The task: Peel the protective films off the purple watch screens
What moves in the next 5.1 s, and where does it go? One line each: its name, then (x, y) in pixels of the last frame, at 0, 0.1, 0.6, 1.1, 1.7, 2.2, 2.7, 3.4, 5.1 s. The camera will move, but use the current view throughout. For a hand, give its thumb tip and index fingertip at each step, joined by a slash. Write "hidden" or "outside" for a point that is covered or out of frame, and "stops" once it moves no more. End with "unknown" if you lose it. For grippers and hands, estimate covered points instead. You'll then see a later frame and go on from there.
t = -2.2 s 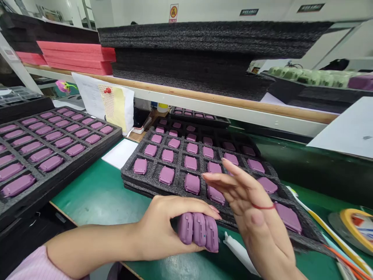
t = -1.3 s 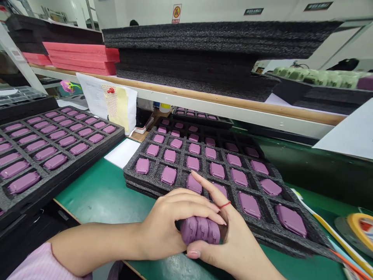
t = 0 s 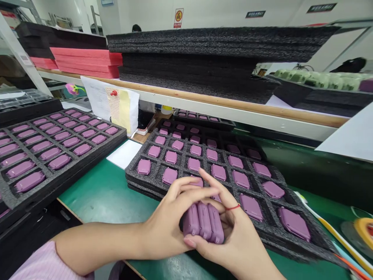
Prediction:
purple smartwatch body: (216, 224) (220, 226) (214, 228) (202, 215) (198, 217) (198, 218) (196, 213) (218, 200) (238, 182)
purple smartwatch body: (204, 221) (207, 221) (202, 221) (187, 214) (183, 217) (182, 218) (180, 218) (186, 214) (196, 218)
purple smartwatch body: (192, 220) (194, 217) (190, 216) (176, 211) (175, 219) (174, 219) (173, 210) (176, 211) (178, 221)
left hand: (217, 252)/(216, 195) (219, 277)/(197, 171) outside/(224, 227) (208, 208)/(214, 207) (193, 190)/(212, 213) (191, 187)/(213, 214) (192, 192)/(199, 208) (201, 199)/(199, 209) (191, 184)/(215, 213)
right hand: (184, 231)/(199, 171) (186, 230)/(212, 167) (187, 225)/(210, 173) (198, 224)/(204, 211) (227, 200)/(229, 210) unknown

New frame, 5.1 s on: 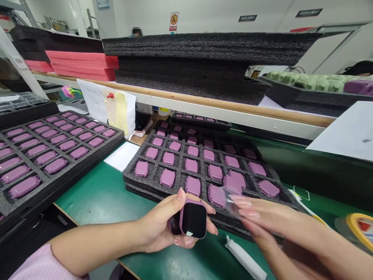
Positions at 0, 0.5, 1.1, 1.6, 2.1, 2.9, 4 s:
purple smartwatch body: (194, 219) (193, 219) (194, 227) (205, 214) (235, 183) stops
purple smartwatch body: (175, 223) (175, 224) (177, 220) (181, 224) (191, 223) (198, 221) (197, 219)
left hand: (187, 185)/(212, 214) (187, 185)/(206, 217) (194, 200)/(198, 216) (195, 190)/(199, 217) (204, 196)/(206, 226) (193, 186)/(215, 221) (194, 191)/(216, 220)

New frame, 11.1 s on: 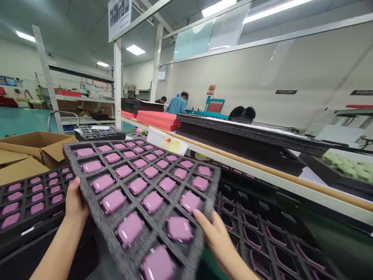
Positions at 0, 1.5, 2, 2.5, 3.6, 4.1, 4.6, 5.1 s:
black foam tray of face-down purple watches: (143, 185) (117, 152) stops
stack of four purple smartwatch bodies: hidden hidden hidden hidden (264, 245) (277, 267) (280, 269) (269, 266)

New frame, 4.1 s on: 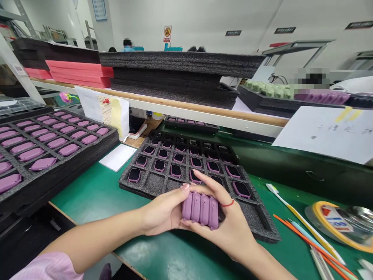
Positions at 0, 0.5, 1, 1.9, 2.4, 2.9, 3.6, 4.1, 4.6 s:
stack of four purple smartwatch bodies: (200, 209) (200, 213) (192, 215) (201, 214) (201, 213) (200, 215) (191, 216) (194, 224) (190, 219)
left hand: (193, 182)/(210, 201) (216, 238)/(216, 212) (217, 243)/(211, 213) (211, 261)/(191, 168) (215, 252)/(209, 200) (204, 220)/(206, 194) (212, 248)/(203, 194) (208, 248)/(208, 210) (209, 246)/(208, 205)
right hand: (185, 214)/(192, 171) (184, 222)/(200, 171) (181, 229)/(194, 185) (182, 220)/(209, 167) (184, 221)/(206, 171) (185, 215)/(206, 174) (180, 234)/(197, 193) (225, 190)/(200, 167) (192, 244)/(190, 185)

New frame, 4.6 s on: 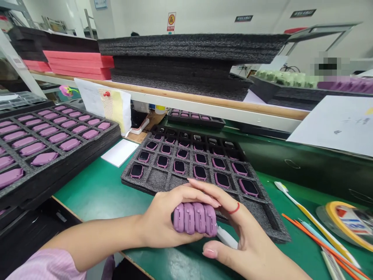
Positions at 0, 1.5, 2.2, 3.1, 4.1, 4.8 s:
stack of four purple smartwatch bodies: (195, 219) (190, 213) (194, 222) (188, 220) (197, 224) (196, 222)
orange plastic pry stick: (316, 240) (316, 240) (316, 240) outside (273, 258) (271, 265)
left hand: (215, 248)/(214, 205) (211, 252)/(209, 202) (209, 243)/(211, 208) (201, 240)/(200, 218) (212, 253)/(207, 223) (213, 247)/(206, 220)
right hand: (197, 246)/(196, 183) (204, 219)/(213, 226) (216, 237)/(211, 237) outside (231, 241)/(233, 248) (225, 236)/(230, 247)

